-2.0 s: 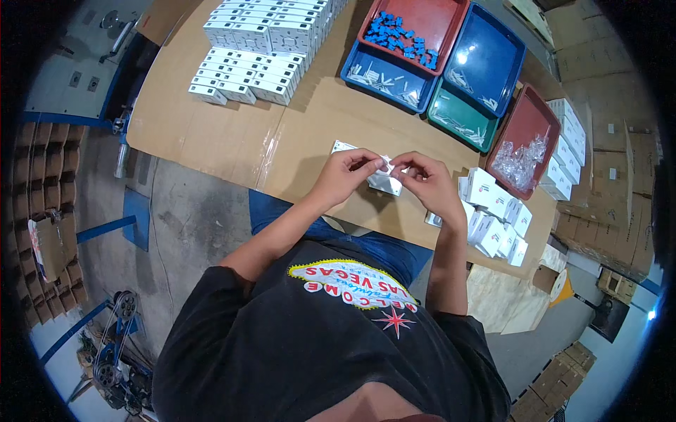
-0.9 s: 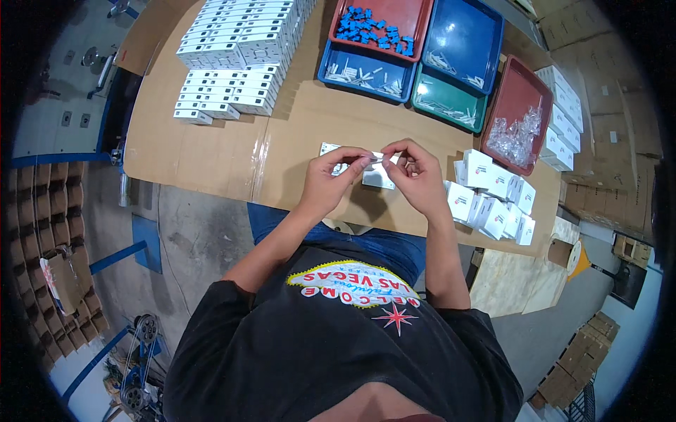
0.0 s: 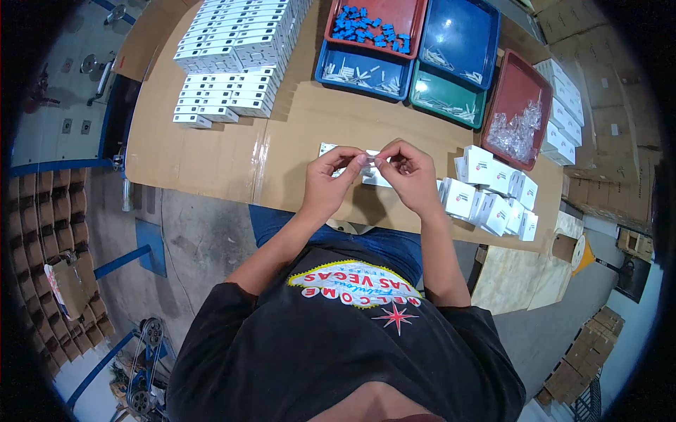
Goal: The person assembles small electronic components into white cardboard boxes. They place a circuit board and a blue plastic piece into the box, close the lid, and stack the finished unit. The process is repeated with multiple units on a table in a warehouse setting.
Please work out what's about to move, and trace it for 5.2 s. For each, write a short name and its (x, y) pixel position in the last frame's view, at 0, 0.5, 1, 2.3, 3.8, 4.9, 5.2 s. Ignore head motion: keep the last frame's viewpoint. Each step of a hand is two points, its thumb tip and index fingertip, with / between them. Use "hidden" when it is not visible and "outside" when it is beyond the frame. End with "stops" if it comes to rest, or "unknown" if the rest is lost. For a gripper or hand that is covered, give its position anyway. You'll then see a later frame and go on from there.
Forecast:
small clear plastic piece: (371, 159) (369, 159) (367, 158) (332, 165) (337, 161) (338, 159) hidden
left hand: (362, 162)/(363, 155) (361, 161)/(362, 154) (360, 156)/(364, 154) (327, 169)/(329, 159) (330, 166)/(328, 163) (330, 162)/(325, 152) (334, 180)/(318, 138)
right hand: (376, 162)/(379, 161) (373, 162)/(376, 162) (371, 161)/(373, 159) (341, 169)/(341, 166) (348, 164)/(346, 161) (349, 167)/(348, 163) (360, 160)/(358, 156)

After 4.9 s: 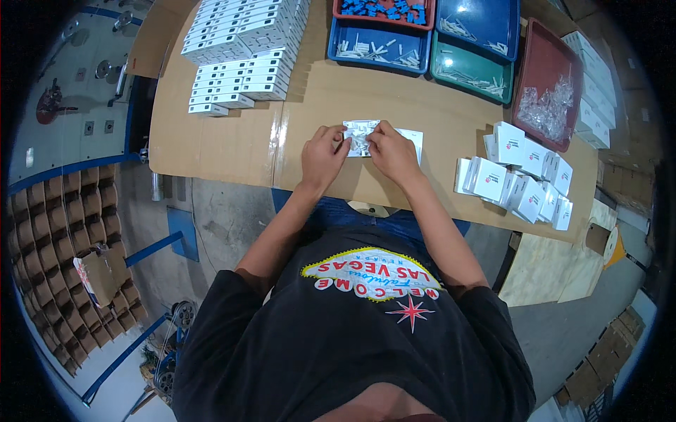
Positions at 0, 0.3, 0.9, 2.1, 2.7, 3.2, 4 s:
blue plastic connector: hidden hidden (414, 18) (396, 1) (365, 98) (349, 126) (345, 126)
left hand: (351, 141)/(346, 131) (356, 161)/(337, 118) (359, 166)/(343, 120) stops
right hand: (371, 147)/(370, 142) (382, 139)/(380, 135) (417, 27)/(417, 21) (423, 22)/(411, 6) (377, 113)/(376, 94) (362, 137)/(357, 121) (360, 135)/(354, 121)

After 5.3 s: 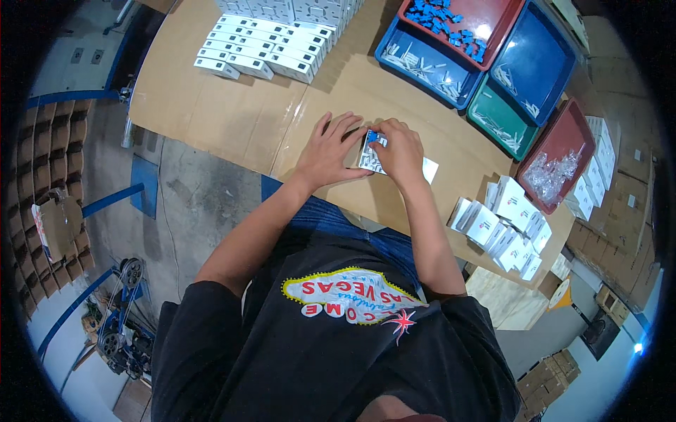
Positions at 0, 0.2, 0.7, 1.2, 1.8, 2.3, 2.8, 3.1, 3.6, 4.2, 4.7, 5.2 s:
white square box base: (374, 154) (374, 154) (374, 154) (374, 154) (374, 154) (374, 154) (368, 156) (366, 185) (375, 209) (381, 207) (386, 206) (384, 202)
white square lid with logo: (427, 170) (427, 170) (427, 170) (427, 170) (427, 170) (419, 181) (440, 261) (426, 280) (428, 280) (435, 291) (437, 314) (381, 293)
blue plastic connector: (373, 137) (372, 137) (372, 136) (372, 136) (370, 137) (370, 137) (348, 144) (351, 167) (363, 188) (370, 185) (380, 183) (388, 185)
right hand: (375, 145)/(374, 130) (375, 144)/(374, 130) (373, 142)/(373, 130) (374, 140)/(375, 134) (428, 158)/(438, 145) (420, 168)/(431, 163) (450, 207)/(449, 192) (448, 220)/(442, 198) (469, 232)/(456, 211) (474, 229)/(460, 200) (484, 260)/(467, 202) (385, 242)/(414, 194)

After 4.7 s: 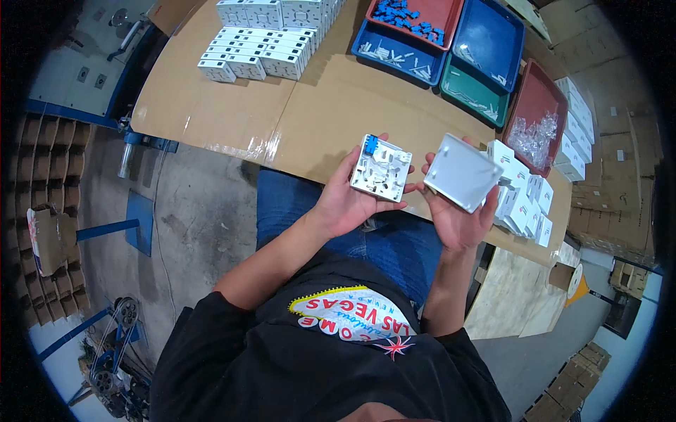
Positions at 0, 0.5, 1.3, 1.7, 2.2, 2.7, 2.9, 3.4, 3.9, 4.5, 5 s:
white square lid with logo: (463, 173) (389, 161) (384, 161) (383, 161) (384, 163) (380, 165) (379, 164) (382, 166) (380, 166) (387, 165) (391, 161)
blue plastic connector: (371, 145) (379, 146) (382, 144) (381, 145) (381, 146) (381, 146) (381, 146) (381, 147) hidden hidden (360, 134)
left hand: (355, 144)/(389, 136) (361, 146)/(400, 147) (368, 148)/(400, 150) (368, 149)/(399, 152) (367, 149)/(399, 153) (366, 150)/(398, 152) (366, 150)/(396, 151) (366, 151)/(398, 155) (367, 152)/(397, 153) (380, 167)/(391, 162) (358, 160)/(368, 146)
right hand: (494, 186)/(457, 140) (387, 201)/(405, 140) (386, 200)/(400, 141) (384, 201)/(398, 143) (386, 201)/(399, 144) (383, 202)/(397, 144) (382, 202)/(395, 142) (387, 201)/(399, 142) (385, 202)/(396, 143) (385, 200)/(397, 143) (385, 192)/(391, 188)

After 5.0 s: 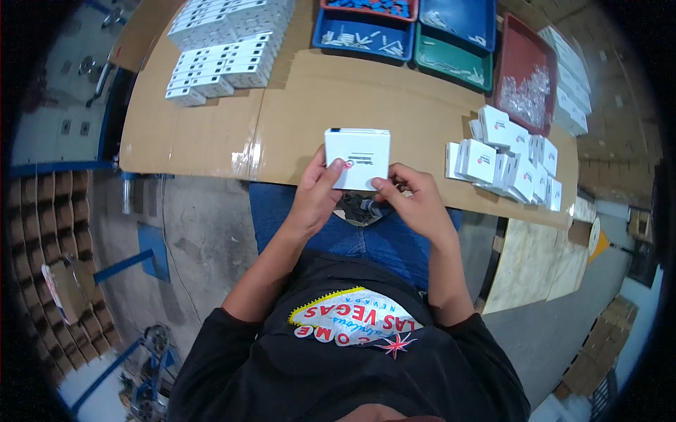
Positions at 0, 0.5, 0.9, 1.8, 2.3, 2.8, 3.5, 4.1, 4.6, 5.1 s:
white square box base: (357, 156) (346, 156) (346, 154) (374, 177) (374, 183) (370, 184) (370, 185) (368, 157) (382, 149) (309, 109)
white square lid with logo: (357, 161) (344, 168) (344, 169) (372, 190) (372, 195) (369, 197) (368, 197) (367, 174) (379, 155) (305, 115)
blue plastic connector: (335, 130) (321, 134) (320, 139) (346, 175) (346, 181) (344, 183) (343, 183) (346, 149) (389, 147) (329, 104)
left hand: (336, 158)/(347, 141) (321, 164)/(338, 147) (322, 168)/(334, 144) (353, 193)/(357, 153) (346, 200)/(348, 164) (345, 197)/(348, 169) (343, 197)/(345, 170) (349, 160)/(347, 144) (342, 167)/(348, 151) (272, 174)/(280, 173)
right hand: (372, 186)/(379, 179) (362, 195)/(377, 190) (364, 191)/(379, 165) (382, 193)/(388, 167) (383, 197)/(388, 170) (381, 201)/(386, 172) (382, 205)/(387, 175) (377, 171)/(391, 143) (377, 164)/(381, 140) (314, 119)/(319, 103)

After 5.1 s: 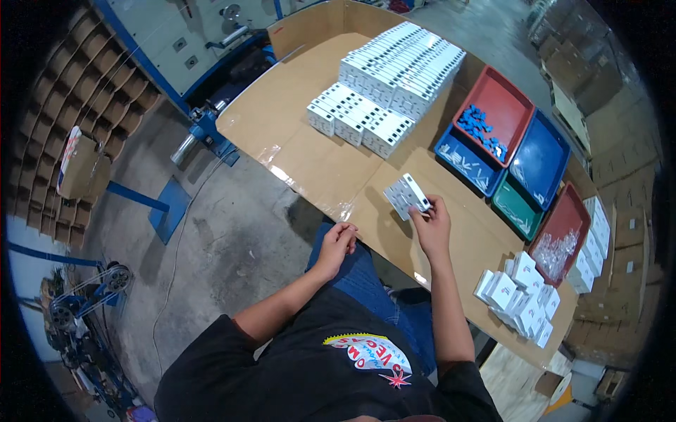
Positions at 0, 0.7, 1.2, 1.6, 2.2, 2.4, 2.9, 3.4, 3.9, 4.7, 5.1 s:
white square box base: (408, 196) (332, 127) (339, 125) (346, 132) (346, 132) (346, 132) hidden hidden hidden hidden hidden
white square lid with logo: (402, 199) (331, 133) (336, 131) (343, 135) (343, 135) (343, 135) hidden hidden hidden hidden hidden
left hand: (352, 228)/(356, 231) (342, 227)/(347, 230) (344, 227)/(349, 230) (377, 266)/(376, 261) (368, 306)/(366, 307) (356, 307)/(353, 309) (344, 311)/(336, 310) (347, 312)/(338, 311) (358, 301)/(350, 300) (390, 295)/(393, 291) (429, 292)/(437, 290)
right hand: (410, 207)/(418, 197) (321, 135)/(324, 120) (326, 134)/(331, 118) (366, 194)/(369, 184) (446, 351)/(448, 347) (372, 382)/(373, 376) (349, 379)/(349, 375) (345, 387)/(345, 383) (395, 378)/(391, 372) (478, 296)/(494, 282) (486, 297)/(500, 286)

